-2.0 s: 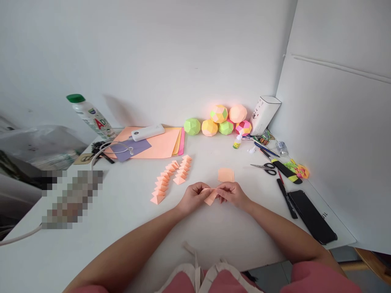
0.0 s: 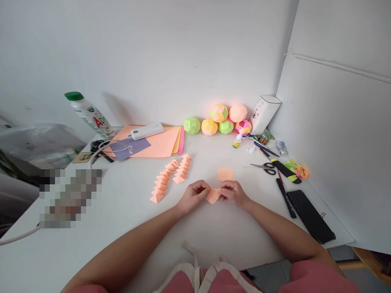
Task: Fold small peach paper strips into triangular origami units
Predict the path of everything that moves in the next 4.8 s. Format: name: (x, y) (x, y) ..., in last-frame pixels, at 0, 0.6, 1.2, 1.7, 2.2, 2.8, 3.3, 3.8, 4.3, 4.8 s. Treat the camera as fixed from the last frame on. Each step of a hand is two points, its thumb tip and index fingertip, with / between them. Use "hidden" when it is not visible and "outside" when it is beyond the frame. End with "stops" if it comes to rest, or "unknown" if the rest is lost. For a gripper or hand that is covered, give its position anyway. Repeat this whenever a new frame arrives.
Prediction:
left hand: (222, 187)/(219, 191) (224, 190)/(222, 193) (224, 191)/(222, 194) (224, 193)/(224, 195) (223, 192)/(221, 195) (223, 192)/(220, 195) (221, 182)/(220, 182) (220, 182)/(223, 182) stops
right hand: (231, 189)/(232, 194) (231, 192)/(231, 197) (229, 192)/(229, 196) (229, 193)/(230, 195) (232, 192)/(235, 192) (229, 191)/(230, 195) (231, 184)/(232, 186) (230, 186)/(229, 183) (230, 186)/(229, 188) (228, 187)/(229, 191)

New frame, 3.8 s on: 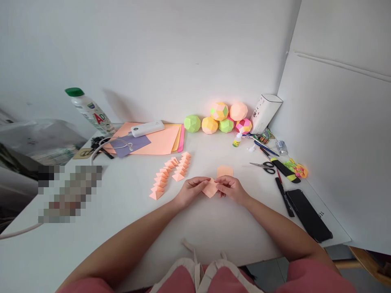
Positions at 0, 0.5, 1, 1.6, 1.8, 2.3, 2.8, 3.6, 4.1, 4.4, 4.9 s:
left hand: (219, 180)/(223, 180) (222, 187)/(224, 176) (222, 187)/(224, 177) (222, 187)/(221, 172) (224, 191)/(223, 178) (222, 191)/(226, 182) (222, 189)/(224, 184) (222, 190)/(226, 176) (224, 190)/(228, 178) (224, 189)/(230, 187) (223, 189)/(226, 192)
right hand: (230, 184)/(228, 181) (229, 184)/(228, 186) (228, 184)/(228, 188) (230, 183)/(231, 187) (229, 183)/(232, 186) (227, 188)/(230, 190) (227, 187)/(230, 190) (229, 186)/(231, 193) (229, 187)/(228, 193) (229, 185)/(231, 190) (229, 185)/(229, 183)

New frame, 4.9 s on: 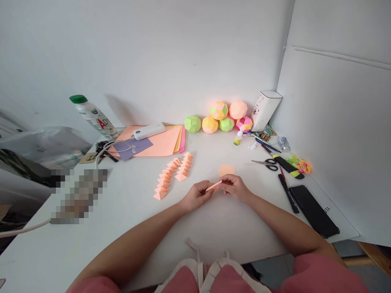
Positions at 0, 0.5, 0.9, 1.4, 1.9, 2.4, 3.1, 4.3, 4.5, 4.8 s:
small peach origami paper: (214, 186) (214, 187) (214, 188) (214, 187) (214, 190) (214, 190) (215, 192) (216, 192) stops
left hand: (226, 188)/(229, 191) (226, 189)/(225, 196) (226, 190)/(225, 197) (226, 188)/(222, 193) (227, 187)/(227, 189) (226, 184)/(223, 188) (226, 185)/(223, 192) (223, 187)/(221, 189) (226, 188)/(224, 190) (226, 190)/(223, 192)
right hand: (231, 183)/(231, 182) (231, 185)/(231, 185) (231, 185)/(231, 186) (234, 180)/(233, 185) (231, 186)/(227, 186) (231, 185)/(228, 186) (232, 184)/(230, 189) stops

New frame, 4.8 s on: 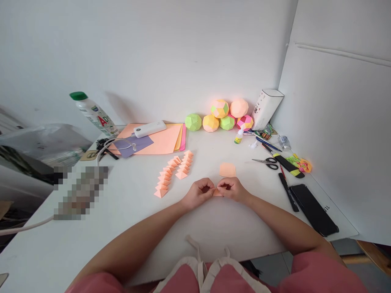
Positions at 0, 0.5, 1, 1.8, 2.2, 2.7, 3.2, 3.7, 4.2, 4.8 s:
left hand: (226, 188)/(224, 190) (223, 180)/(219, 184) (225, 182)/(226, 183) (226, 187)/(232, 182) (226, 188)/(231, 179) (226, 185)/(232, 185) (226, 185)/(232, 185) (227, 186)/(231, 187) (227, 185)/(229, 185) (227, 184)/(226, 180)
right hand: (231, 187)/(231, 190) (234, 179)/(234, 179) (231, 182)/(233, 187) (229, 187)/(232, 190) (230, 187)/(233, 189) (231, 185)/(235, 183) (231, 183)/(233, 182) (232, 183)/(234, 184) (231, 182)/(231, 184) (231, 184)/(226, 181)

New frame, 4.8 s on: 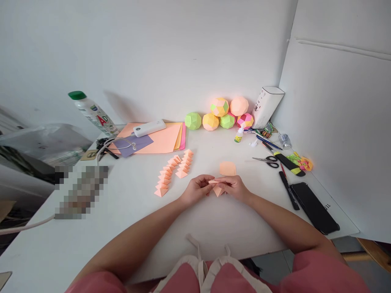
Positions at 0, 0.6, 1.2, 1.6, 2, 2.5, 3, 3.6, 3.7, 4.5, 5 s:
left hand: (227, 183)/(226, 178) (228, 182)/(227, 184) (225, 181)/(222, 183) (226, 182)/(224, 185) (227, 185)/(225, 187) (223, 183)/(221, 183) (226, 186)/(224, 187) (225, 179)/(223, 176) (224, 178)/(222, 175) (225, 180)/(223, 182) (224, 177)/(222, 180)
right hand: (231, 183)/(226, 180) (230, 183)/(225, 182) (230, 182)/(227, 184) (230, 183)/(228, 185) (230, 185)/(229, 189) (235, 178)/(237, 181) (230, 186)/(230, 188) (233, 179)/(233, 180) (233, 178)/(231, 178) (231, 181)/(232, 180) (232, 179)/(235, 180)

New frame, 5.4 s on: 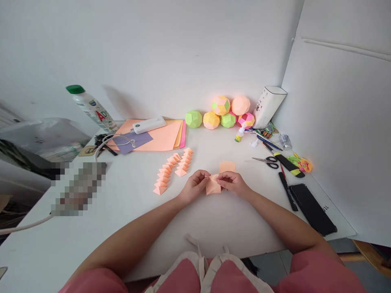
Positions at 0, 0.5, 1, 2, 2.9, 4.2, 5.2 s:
left hand: (221, 175)/(221, 176) (227, 184)/(228, 178) (226, 184)/(227, 178) (226, 185)/(226, 178) (226, 182)/(224, 181) (225, 181)/(231, 180) (226, 182)/(228, 183)

